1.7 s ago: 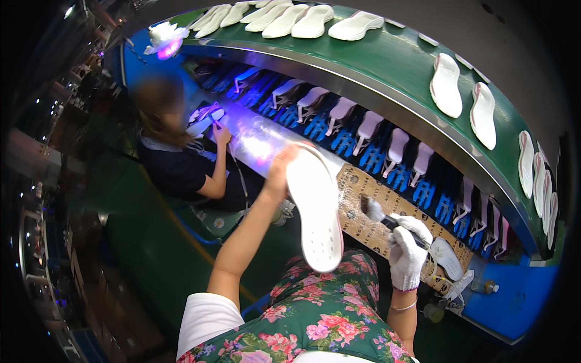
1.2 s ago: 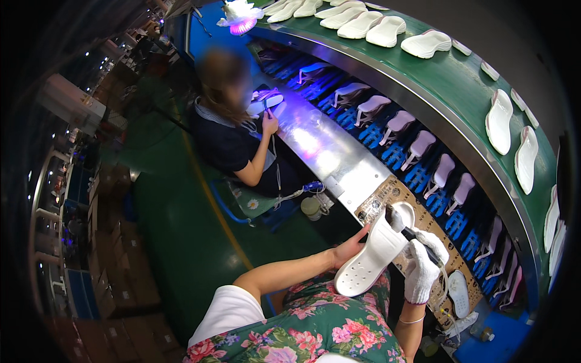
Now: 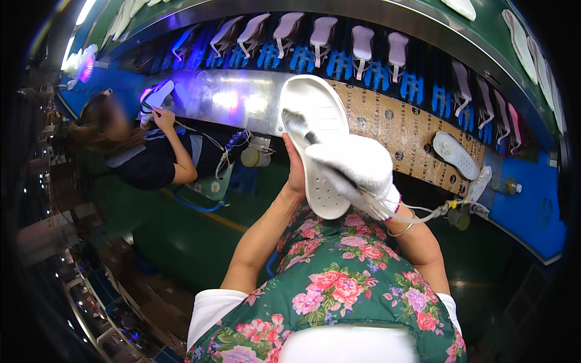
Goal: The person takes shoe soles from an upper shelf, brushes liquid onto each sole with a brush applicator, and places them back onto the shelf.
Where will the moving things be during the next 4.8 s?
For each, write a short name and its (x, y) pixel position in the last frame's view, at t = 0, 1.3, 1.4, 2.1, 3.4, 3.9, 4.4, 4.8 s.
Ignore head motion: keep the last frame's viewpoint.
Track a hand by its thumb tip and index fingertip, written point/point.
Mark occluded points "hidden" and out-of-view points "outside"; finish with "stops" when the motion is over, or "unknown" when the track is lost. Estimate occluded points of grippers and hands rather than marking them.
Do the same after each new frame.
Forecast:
brush applicator with tube: (315, 142) (307, 181) (304, 182) (303, 181) (306, 177) (348, 119) (323, 146) (328, 132)
white sole with pink trim: (318, 145) (279, 115) (278, 116) (304, 109) (327, 136) (328, 121) (312, 135) (314, 133)
left hand: (277, 131)/(326, 118) (248, 114)/(301, 110) (245, 116)/(300, 110) (263, 90)/(328, 97) (347, 113)/(332, 124) (314, 106)/(342, 110) (270, 129)/(313, 121) (278, 136)/(330, 115)
right hand: (327, 166)/(318, 153) (317, 197)/(301, 190) (316, 197)/(302, 189) (313, 199)/(301, 190) (319, 191)/(308, 186) (356, 129)/(355, 117) (332, 163)/(328, 150) (338, 156)/(334, 144)

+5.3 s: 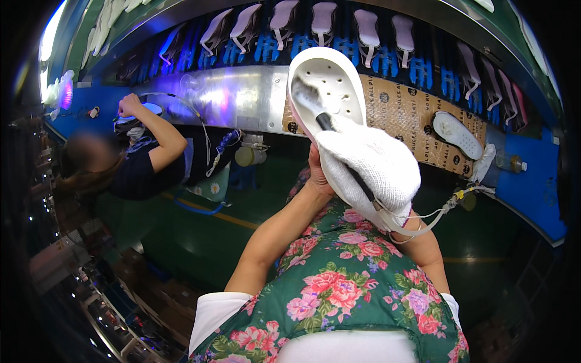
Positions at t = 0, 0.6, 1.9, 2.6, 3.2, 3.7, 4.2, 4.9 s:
brush applicator with tube: (325, 122) (323, 123) (327, 128) (320, 139) (336, 132) (335, 125) (317, 126) (311, 137)
white sole with pink trim: (338, 132) (332, 127) (336, 133) (331, 138) (333, 138) (331, 134) (330, 131) (316, 115)
left hand: (307, 144)/(348, 118) (295, 135)/(359, 118) (301, 141)/(364, 127) (298, 145)/(358, 130) (304, 147)/(344, 118) (304, 137)/(348, 123) (302, 133)/(347, 113) (281, 120)/(338, 104)
right hand: (333, 160)/(325, 139) (338, 161)/(325, 138) (338, 163)/(327, 145) (333, 170)/(323, 153) (343, 160)/(344, 148) (337, 155)/(337, 140) (327, 152)/(323, 136) (326, 160)/(322, 146)

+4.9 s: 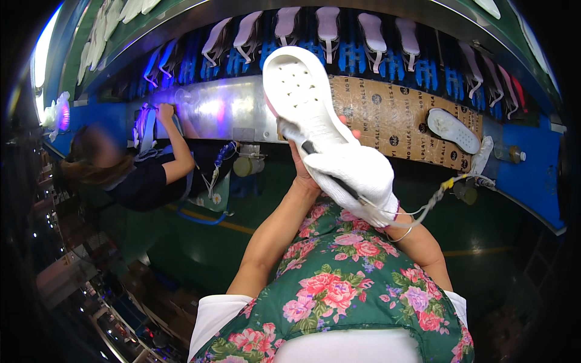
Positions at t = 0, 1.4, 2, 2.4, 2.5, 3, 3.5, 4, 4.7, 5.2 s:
brush applicator with tube: (309, 147) (301, 193) (311, 169) (302, 175) (295, 191) (337, 128) (405, 152) (368, 146) (362, 140) (340, 131)
white sole with pink trim: (313, 123) (294, 114) (328, 122) (327, 127) (326, 125) (314, 124) (293, 86) outside outside outside
white sole with pink trim: hidden hidden hidden hidden hidden hidden outside outside outside (232, 166)
left hand: (279, 129)/(334, 110) (242, 118)/(322, 111) (271, 106)/(342, 104) (282, 107)/(349, 105) (283, 102)/(346, 100) (286, 117)/(329, 115) (232, 117)/(321, 71) outside outside (203, 111)/(218, 100)
right hand: (324, 169)/(320, 156) (318, 199)/(313, 190) (323, 193)/(315, 183) (315, 196)/(308, 191) (313, 200)/(306, 193) (346, 136)/(343, 124) (411, 158)/(411, 143) (377, 148)/(379, 140) (370, 142)/(371, 133) (354, 139)/(350, 126)

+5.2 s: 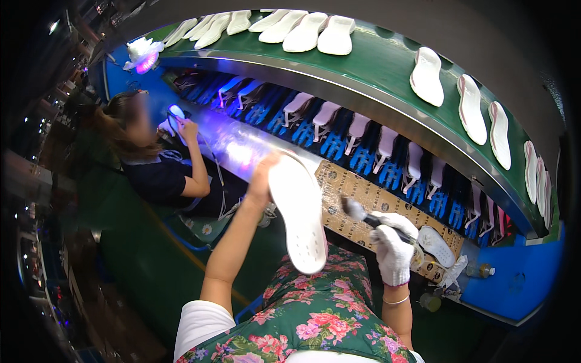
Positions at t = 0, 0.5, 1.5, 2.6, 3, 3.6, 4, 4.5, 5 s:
brush applicator with tube: (373, 221) (341, 219) (324, 224) (323, 225) (327, 228) (320, 234) (325, 231) (332, 231) (331, 230)
white sole with pink trim: (299, 211) (326, 232) (327, 214) (317, 182) (343, 186) (359, 205) (355, 208) (350, 208) (350, 201)
left hand: (275, 156)/(290, 155) (296, 210)/(341, 225) (295, 196)/(331, 197) (281, 166)/(331, 189) (305, 159)/(351, 183) (358, 181)/(360, 201) (374, 199)/(352, 208) (374, 202)/(351, 204) (371, 187)/(357, 201)
right hand: (380, 229)/(381, 219) (349, 228)/(351, 221) (334, 238)/(334, 225) (323, 245)/(321, 238) (325, 247)/(324, 238) (321, 254)/(318, 243) (330, 247)/(327, 239) (338, 241)/(337, 232) (338, 243)/(338, 231)

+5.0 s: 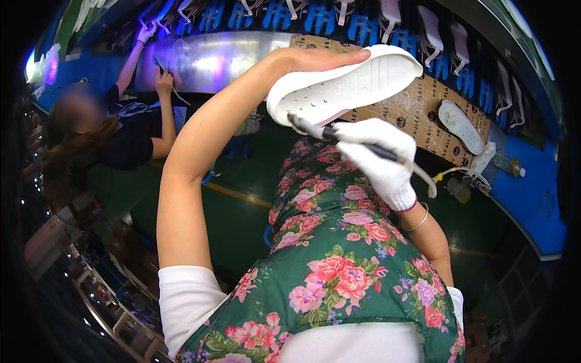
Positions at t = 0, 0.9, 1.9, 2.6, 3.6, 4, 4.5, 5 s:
brush applicator with tube: (330, 133) (351, 115) (348, 101) (344, 112) (322, 152) (332, 141) (324, 151) (310, 161)
white sole with pink trim: (345, 87) (333, 100) (345, 97) (346, 87) (325, 76) (344, 75) (365, 89) (365, 87)
left hand: (374, 57)/(358, 78) (275, 87)/(317, 77) (306, 109)/(357, 89) (303, 92)/(366, 84) (268, 77)/(344, 66) (271, 64)/(356, 77) (286, 54)/(358, 76) (286, 48)/(362, 72)
right hand: (344, 151)/(340, 133) (358, 135)/(358, 118) (360, 134)/(367, 109) (353, 138)/(357, 124) (337, 164)/(335, 155) (335, 167)/(333, 158) (328, 176)/(325, 165) (324, 174)/(321, 164)

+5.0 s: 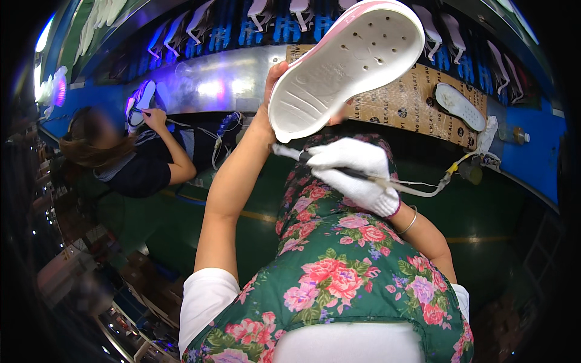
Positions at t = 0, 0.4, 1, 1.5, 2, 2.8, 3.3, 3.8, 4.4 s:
brush applicator with tube: (306, 157) (312, 149) (355, 109) (385, 113) (375, 113) (366, 94) (331, 99) (312, 83) (305, 86)
white sole with pink trim: (338, 73) (313, 70) (321, 79) hidden hidden hidden hidden hidden hidden
white sole with pink trim: hidden hidden outside outside outside (265, 117) (319, 123) (328, 116) (295, 99)
left hand: (269, 56)/(345, 68) (273, 66)/(334, 68) (270, 82)/(331, 74) outside outside (205, 68)/(223, 58) (276, 106)/(348, 115) (286, 98)/(335, 82) (251, 91)/(303, 70)
right hand: (322, 169)/(317, 157) (328, 151)/(323, 140) (375, 117)/(371, 100) (395, 117)/(397, 108) (384, 116)/(383, 107) (384, 101)/(377, 84) (348, 110)/(345, 95) (327, 110)/(315, 96) (315, 113)/(309, 100)

